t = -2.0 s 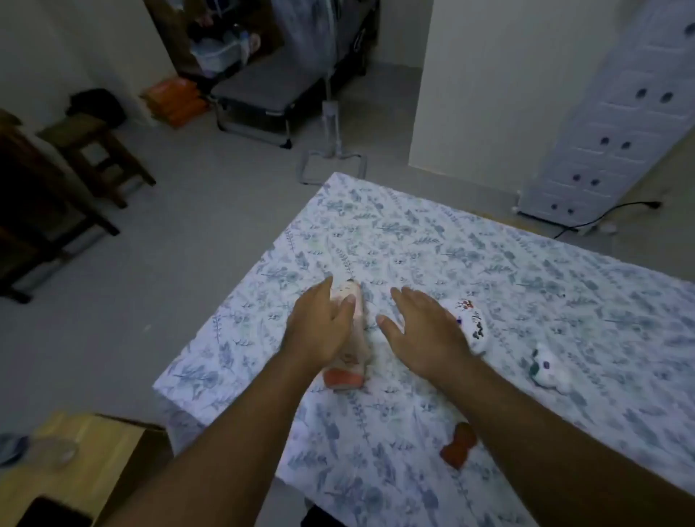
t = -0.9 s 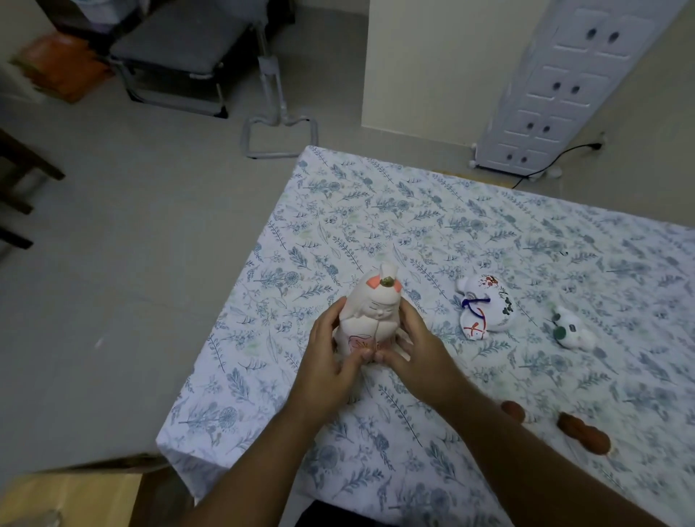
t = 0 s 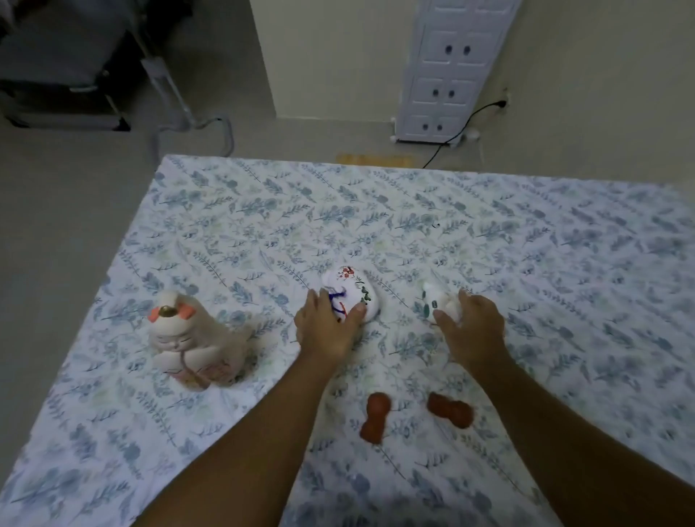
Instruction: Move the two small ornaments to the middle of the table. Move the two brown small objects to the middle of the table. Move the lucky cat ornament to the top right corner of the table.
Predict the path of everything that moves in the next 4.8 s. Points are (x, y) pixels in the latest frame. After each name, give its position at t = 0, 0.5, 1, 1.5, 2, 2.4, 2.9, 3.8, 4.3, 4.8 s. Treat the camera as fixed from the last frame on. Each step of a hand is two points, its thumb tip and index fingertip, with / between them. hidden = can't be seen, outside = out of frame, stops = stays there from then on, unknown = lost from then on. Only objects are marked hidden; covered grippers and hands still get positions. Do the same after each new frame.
large cream figurine with pink and orange details: (195, 344) (195, 344) (195, 344) (195, 344) (195, 344) (195, 344) (195, 344) (199, 343) (231, 304) (630, 258)
white ornament with purple cord: (350, 294) (377, 281) (374, 290) stops
small white ornament with green marks: (440, 301) (428, 293) (423, 301) stops
small brown wooden figure: (376, 417) (376, 417) (376, 417) (375, 407) (378, 410) (377, 392) (377, 395) hidden hidden hidden
small brown wooden figure: (450, 410) (450, 410) (450, 410) (448, 407) (438, 405) (425, 399) (416, 400) stops
left hand: (363, 302)/(333, 305) (388, 301)/(373, 276) (397, 315)/(361, 275) (394, 414)/(381, 412) (392, 420)/(377, 404) (387, 404)/(387, 393) (386, 412)/(385, 397) (159, 376)/(130, 346) (188, 321)/(186, 278) (624, 242)/(637, 211)
right hand: (437, 313)/(459, 297) (419, 311)/(430, 274) (410, 321)/(420, 280) (441, 408)/(460, 389) (435, 419)/(439, 394) (418, 415)/(415, 383) (417, 413)/(406, 383) (193, 381)/(207, 313) (217, 353)/(221, 291) (629, 298)/outside

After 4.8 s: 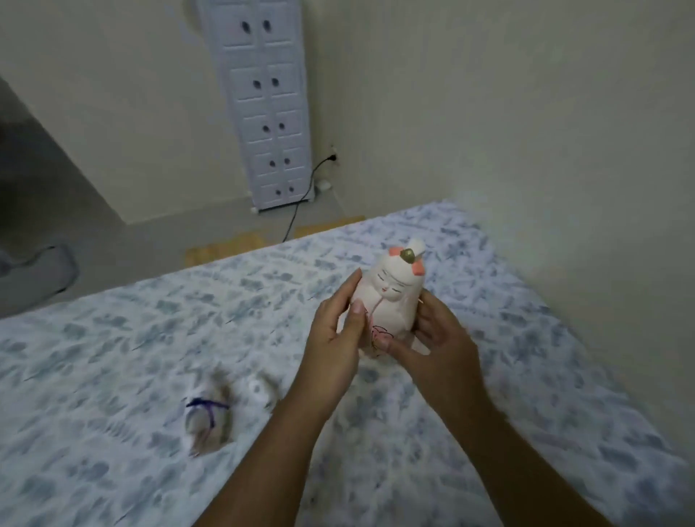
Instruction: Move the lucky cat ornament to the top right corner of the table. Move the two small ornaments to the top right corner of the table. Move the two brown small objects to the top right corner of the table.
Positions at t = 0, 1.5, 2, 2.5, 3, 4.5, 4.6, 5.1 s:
large cream figurine with pink and orange details: (389, 297) (495, 237) stops
white ornament with purple cord: (204, 411) (204, 411) (209, 406) (285, 377) (493, 301) (516, 297) stops
small white ornament with green marks: (262, 390) (262, 390) (295, 386) (330, 383) (525, 322) (536, 334) stops
small brown wooden figure: hidden hidden outside outside outside outside outside (246, 509)
small brown wooden figure: (268, 518) (268, 518) (268, 518) (268, 518) hidden hidden hidden (287, 500)
left hand: (356, 298)/(359, 267) (350, 309)/(337, 291) (225, 431)/(178, 396) (294, 396)/(289, 361) (489, 318)/(492, 296) (327, 450)/(298, 408) (280, 498)/(249, 452) (257, 524)/(252, 504)
right hand: (378, 344)/(405, 287) (368, 315)/(382, 283) (263, 425)/(243, 377) (331, 401)/(338, 361) (516, 332)/(529, 308) (344, 452)/(349, 400) (305, 501)/(304, 439) (288, 512)/(294, 499)

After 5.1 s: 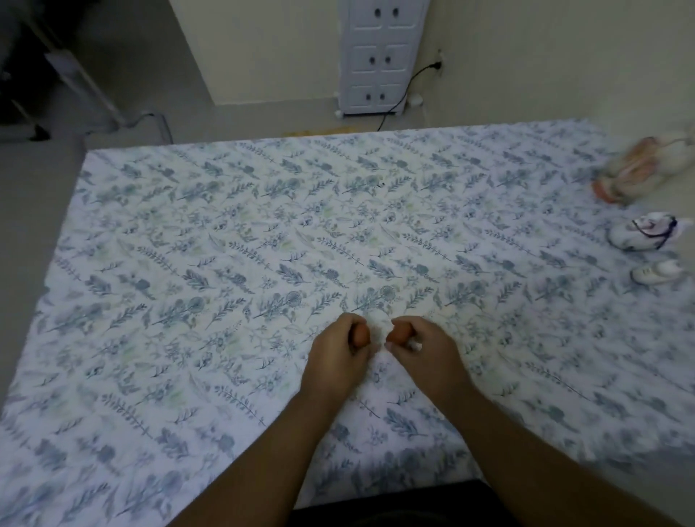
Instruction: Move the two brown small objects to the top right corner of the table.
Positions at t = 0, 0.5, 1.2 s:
small brown wooden figure: (359, 335) (593, 314) (681, 312)
small brown wooden figure: (401, 334) (646, 336) outside
left hand: (372, 345)/(371, 330) (605, 324)/(611, 306) (694, 323)/outside
right hand: (397, 345)/(403, 337) (625, 337)/(637, 334) outside

